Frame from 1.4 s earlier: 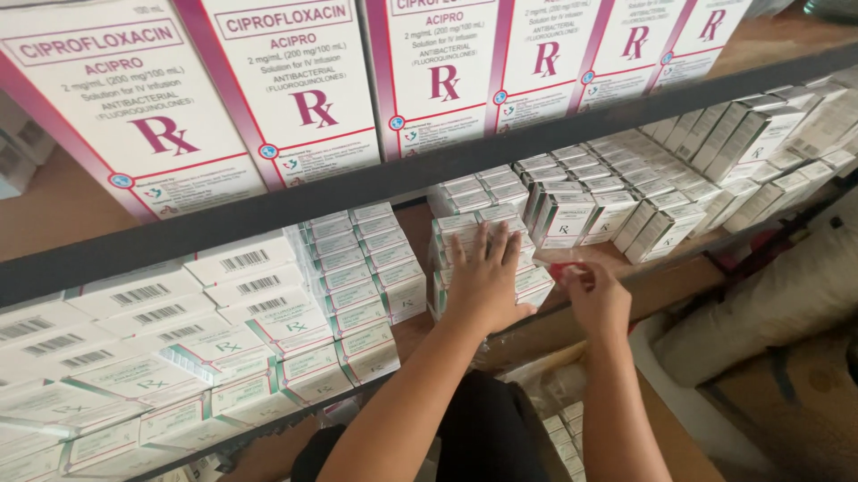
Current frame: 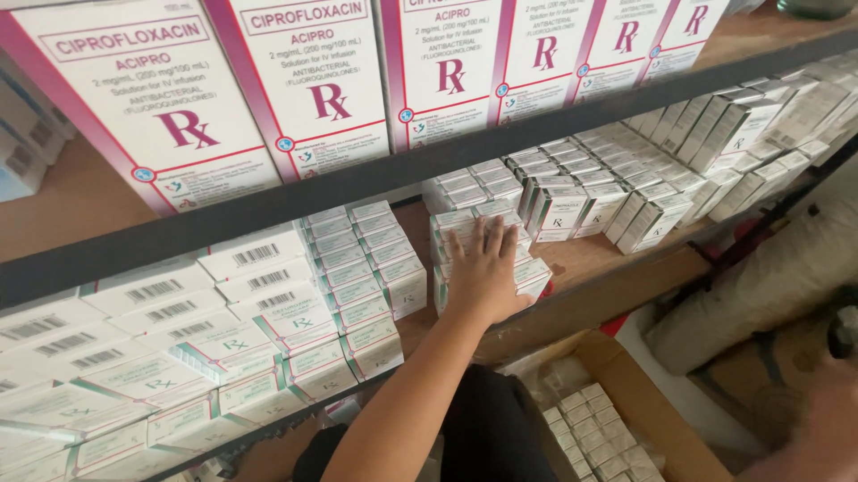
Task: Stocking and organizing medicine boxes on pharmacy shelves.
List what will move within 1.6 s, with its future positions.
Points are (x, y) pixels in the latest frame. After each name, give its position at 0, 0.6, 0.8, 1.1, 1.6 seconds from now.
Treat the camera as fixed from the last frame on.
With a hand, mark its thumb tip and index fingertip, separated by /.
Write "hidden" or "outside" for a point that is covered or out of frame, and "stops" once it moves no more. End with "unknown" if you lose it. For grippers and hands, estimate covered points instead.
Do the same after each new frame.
small white and green medicine box: hidden (458, 312) (440, 324) (412, 318) (412, 300)
left hand: (535, 303)/(512, 221) (438, 260)/(396, 228) (427, 258)/(389, 227) stops
right hand: (824, 331)/(828, 320) (470, 325)/(463, 287) (459, 333)/(444, 299) (414, 306)/(411, 282) (436, 305)/(440, 258)

